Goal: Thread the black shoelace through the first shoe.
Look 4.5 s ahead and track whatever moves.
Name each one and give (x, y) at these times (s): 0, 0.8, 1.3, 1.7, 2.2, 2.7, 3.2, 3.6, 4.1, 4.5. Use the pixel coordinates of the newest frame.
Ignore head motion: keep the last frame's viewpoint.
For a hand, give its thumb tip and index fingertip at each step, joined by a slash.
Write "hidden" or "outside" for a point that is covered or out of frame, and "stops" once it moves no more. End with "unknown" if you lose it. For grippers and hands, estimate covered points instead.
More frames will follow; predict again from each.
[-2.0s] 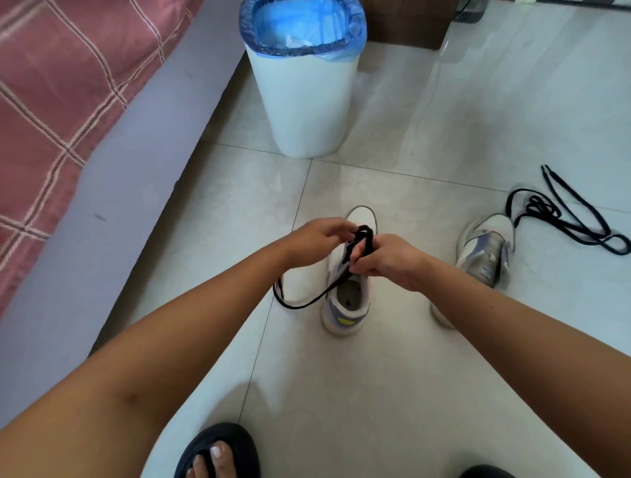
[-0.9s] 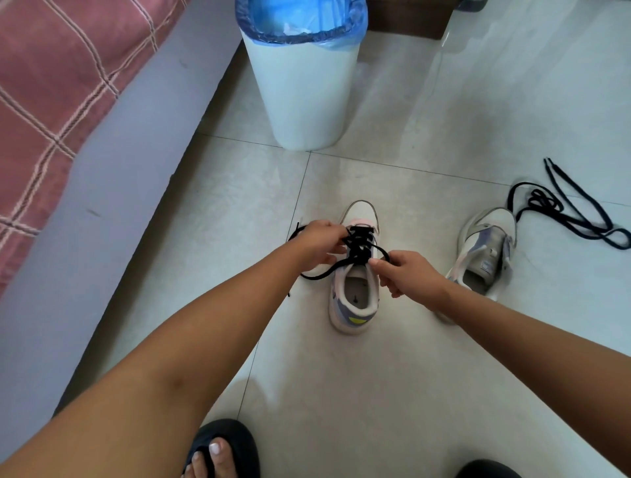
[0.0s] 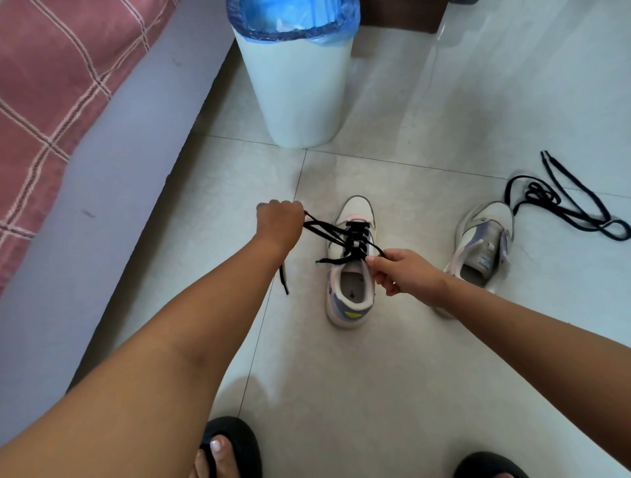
left hand: (282, 224)/(289, 221) (267, 222)/(274, 224) (345, 159)/(339, 170) (353, 227)/(344, 231) (376, 190)/(376, 187) (331, 244)/(332, 251) (351, 237)/(371, 233) (339, 236)/(339, 237) (305, 219)/(309, 214) (297, 225)/(287, 223)
right hand: (365, 257)/(371, 272) (379, 261)/(386, 278) (364, 231)/(352, 226) (376, 244)/(367, 241) (348, 226)/(345, 237) (359, 248)/(358, 235) (369, 234)/(370, 225) (367, 242)/(372, 244) (396, 240)/(386, 246) (402, 248)/(408, 254)

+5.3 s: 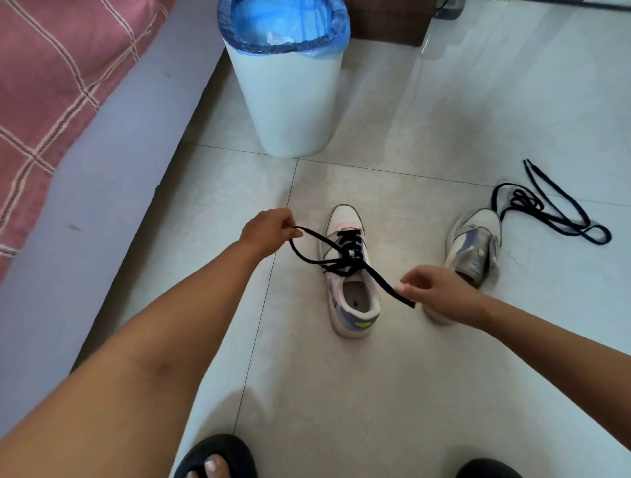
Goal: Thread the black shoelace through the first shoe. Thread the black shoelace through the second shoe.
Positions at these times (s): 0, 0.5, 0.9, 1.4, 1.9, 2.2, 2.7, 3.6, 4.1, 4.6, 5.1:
white and purple sneaker: (350, 272) (351, 273) (352, 274) (352, 252) stops
black shoelace: (347, 257) (347, 260) (355, 261) (360, 235) stops
white and purple sneaker: (469, 259) (469, 259) (469, 259) (480, 266) (497, 271) (489, 273) (486, 280) stops
black shoelace: (544, 205) (544, 205) (544, 205) (544, 205) (544, 205) (543, 213) outside outside outside outside (615, 121)
left hand: (298, 232)/(290, 232) (288, 221)/(292, 224) (347, 252)/(340, 218) (415, 261)/(431, 222) (473, 338)/(476, 315) (474, 350)/(481, 322) outside outside outside/(629, 14) (412, 10)/(393, 43) outside
right hand: (395, 287)/(399, 286) (365, 273)/(376, 274) (370, 297)/(376, 288) (460, 264)/(449, 258) (554, 250)/(553, 224) (564, 261)/(559, 260) outside outside outside outside outside

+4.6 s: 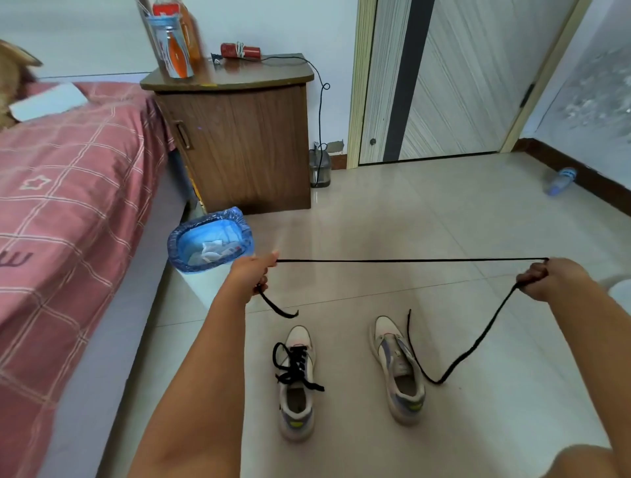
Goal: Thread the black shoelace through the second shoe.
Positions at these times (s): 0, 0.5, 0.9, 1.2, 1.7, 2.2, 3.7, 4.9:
black shoelace: (414, 260) (394, 273) (366, 289) (355, 276) (359, 285) (324, 265) (363, 272) (378, 315)
left hand: (278, 251)/(274, 265) (279, 244)/(271, 236) (361, 242)/(358, 258) (287, 254)/(277, 253) (348, 242)/(344, 261) (286, 239)/(292, 255) (351, 261)/(357, 270) (382, 378)/(380, 375)
right hand: (542, 270)/(547, 268) (447, 244)/(455, 250) (382, 251)/(379, 257) (418, 266)/(427, 283) (398, 264)/(401, 278) (476, 310)/(492, 318) (374, 207)/(372, 207) (425, 382)/(425, 373)

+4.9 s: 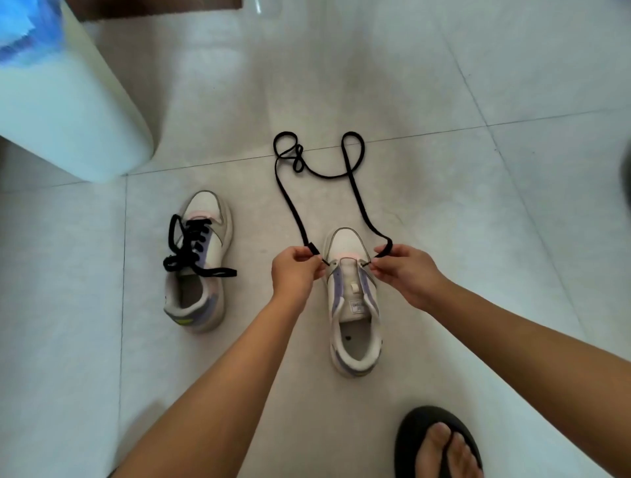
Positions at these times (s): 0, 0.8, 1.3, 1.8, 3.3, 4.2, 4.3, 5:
white and purple sneaker: (352, 301) (352, 301) (352, 302) (354, 301) (355, 297) (335, 280) stops
left hand: (316, 260)/(314, 256) (332, 262)/(330, 260) (346, 278)/(333, 260) (330, 276)/(327, 259) (331, 274)/(338, 268) (326, 281)/(317, 249) (322, 281)/(310, 249) (335, 248)/(339, 247)
right hand: (372, 264)/(375, 253) (365, 265)/(368, 254) (351, 280)/(359, 264) (371, 271)/(363, 256) (365, 280)/(357, 275) (348, 277)/(341, 283) (357, 267)/(349, 273) (339, 241)/(334, 235)

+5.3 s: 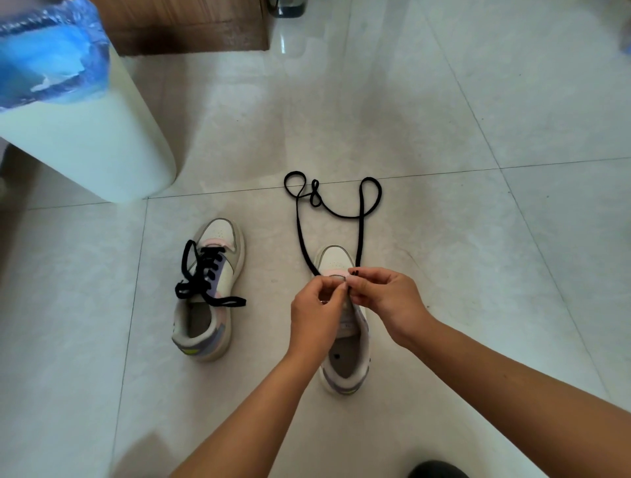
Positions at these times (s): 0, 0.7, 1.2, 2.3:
black shoelace: (332, 215) (331, 215) (332, 231) (339, 256)
left hand: (344, 283)/(349, 284) (357, 303)/(338, 280) (353, 308)/(342, 269) (347, 330)/(364, 323)
right hand: (346, 281)/(346, 272) (342, 277)/(339, 273) (361, 315)/(353, 313) (365, 347)/(357, 349)

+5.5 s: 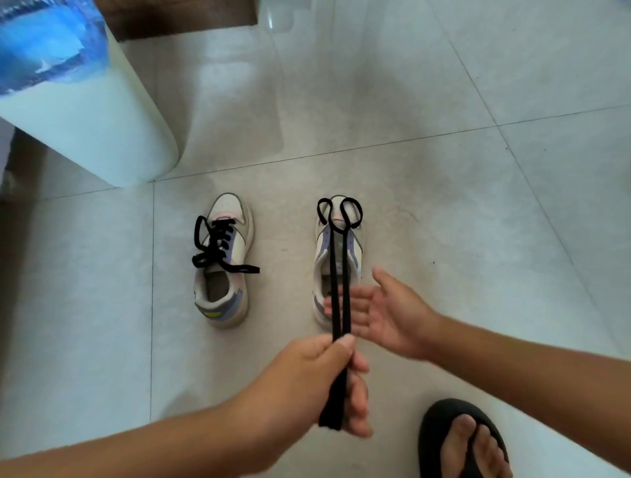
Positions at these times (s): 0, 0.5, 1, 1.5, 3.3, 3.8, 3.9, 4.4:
black shoelace: hidden (340, 278) (342, 299) (336, 314) (360, 336) (350, 326) stops

